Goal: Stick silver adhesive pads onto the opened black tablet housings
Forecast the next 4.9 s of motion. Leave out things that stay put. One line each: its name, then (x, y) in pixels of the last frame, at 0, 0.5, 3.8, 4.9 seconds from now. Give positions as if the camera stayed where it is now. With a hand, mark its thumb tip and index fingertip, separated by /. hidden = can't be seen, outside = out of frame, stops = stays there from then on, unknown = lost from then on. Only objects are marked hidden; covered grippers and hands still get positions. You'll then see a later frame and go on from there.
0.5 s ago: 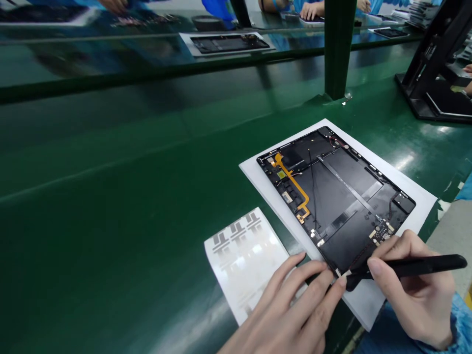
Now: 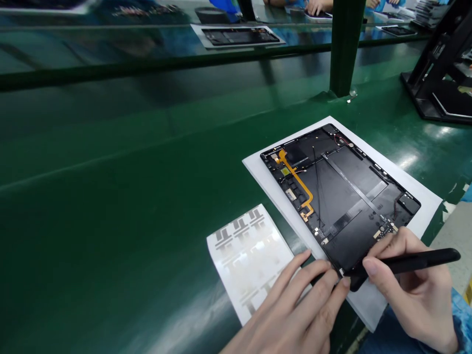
black tweezers: (406, 263) (401, 263) (400, 241) (391, 237)
right hand: (366, 257)/(374, 278) (361, 260)/(372, 278) (382, 245)/(382, 260) (368, 239)/(374, 252)

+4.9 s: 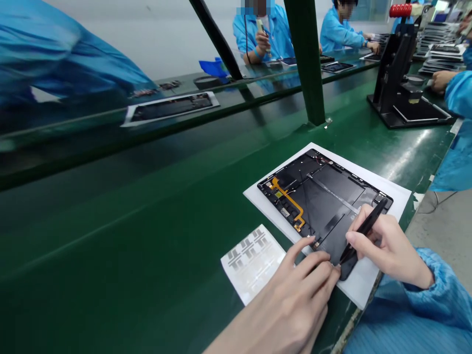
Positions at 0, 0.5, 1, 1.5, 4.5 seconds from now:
black tweezers: (364, 229) (363, 232) (375, 217) (376, 208) (361, 206)
left hand: (328, 290)/(344, 280) (328, 290)/(344, 284) (326, 289)/(342, 283) (322, 221)/(319, 231) unknown
right hand: (345, 234)/(352, 245) (343, 237)/(352, 246) (357, 221)/(363, 229) (363, 206)/(369, 214) (349, 206)/(362, 212)

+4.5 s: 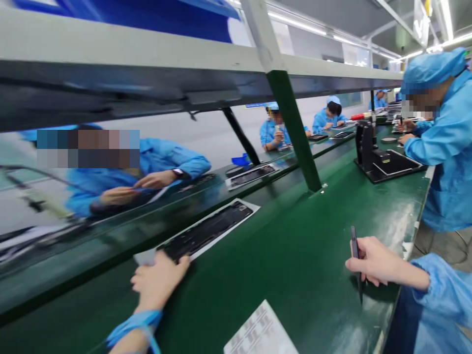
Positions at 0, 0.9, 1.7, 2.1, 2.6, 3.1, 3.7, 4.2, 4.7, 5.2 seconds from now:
black tweezers: (356, 262) (246, 251) stops
right hand: (346, 264)/(357, 269) (242, 266)/(247, 259) (244, 265)/(244, 255) (244, 265)/(245, 255) (243, 266)/(243, 256) (248, 259)/(252, 250) stops

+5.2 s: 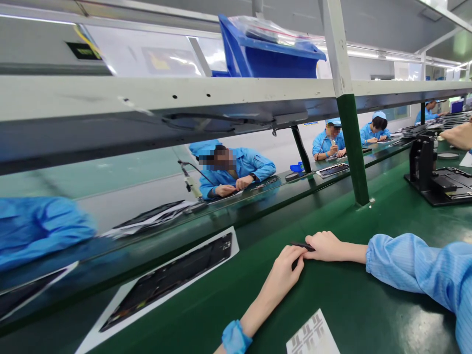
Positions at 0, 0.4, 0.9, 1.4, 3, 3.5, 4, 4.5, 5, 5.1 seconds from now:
black tweezers: (303, 246) (306, 246) (311, 248) stops

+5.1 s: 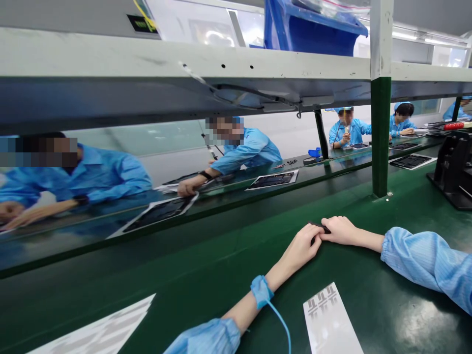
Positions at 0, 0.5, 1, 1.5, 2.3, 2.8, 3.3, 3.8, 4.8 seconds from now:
black tweezers: (325, 229) (326, 230) (326, 230) (326, 231) (337, 207) (343, 197) stops
left hand: (327, 236)/(325, 235) (327, 236)/(325, 234) (327, 237)/(325, 235) (327, 237)/(324, 236) (325, 235)/(325, 221) (323, 237)/(323, 227) (324, 229)/(319, 205) (327, 240)/(327, 226) (320, 230)/(318, 209)
right hand: (320, 236)/(322, 229) (319, 236)/(323, 229) (320, 237)/(323, 230) (320, 238)/(323, 231) (346, 201)/(347, 195) stops

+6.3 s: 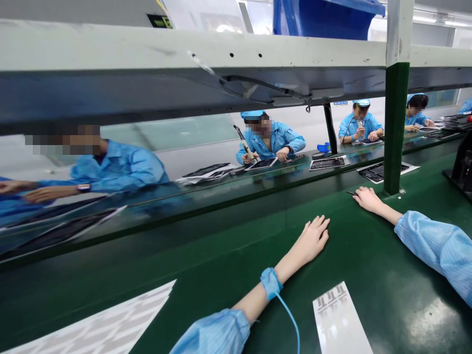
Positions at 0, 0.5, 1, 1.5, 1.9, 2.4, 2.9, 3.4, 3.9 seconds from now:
black tweezers: (352, 194) (349, 196) (346, 197) (355, 184) hidden hidden hidden (320, 189) (351, 227)
opened black tablet housing on white sheet: (385, 171) (385, 171) (385, 171) (383, 176) (372, 178) (371, 177) (368, 179) (352, 184) (330, 213)
right hand: (355, 200)/(356, 195) (352, 203)/(352, 196) (350, 203)/(351, 198) (355, 192)/(356, 187) (354, 190)/(356, 186) (351, 192)/(353, 187) (346, 194)/(348, 189) (320, 194)/(322, 188) (355, 226)/(351, 222)

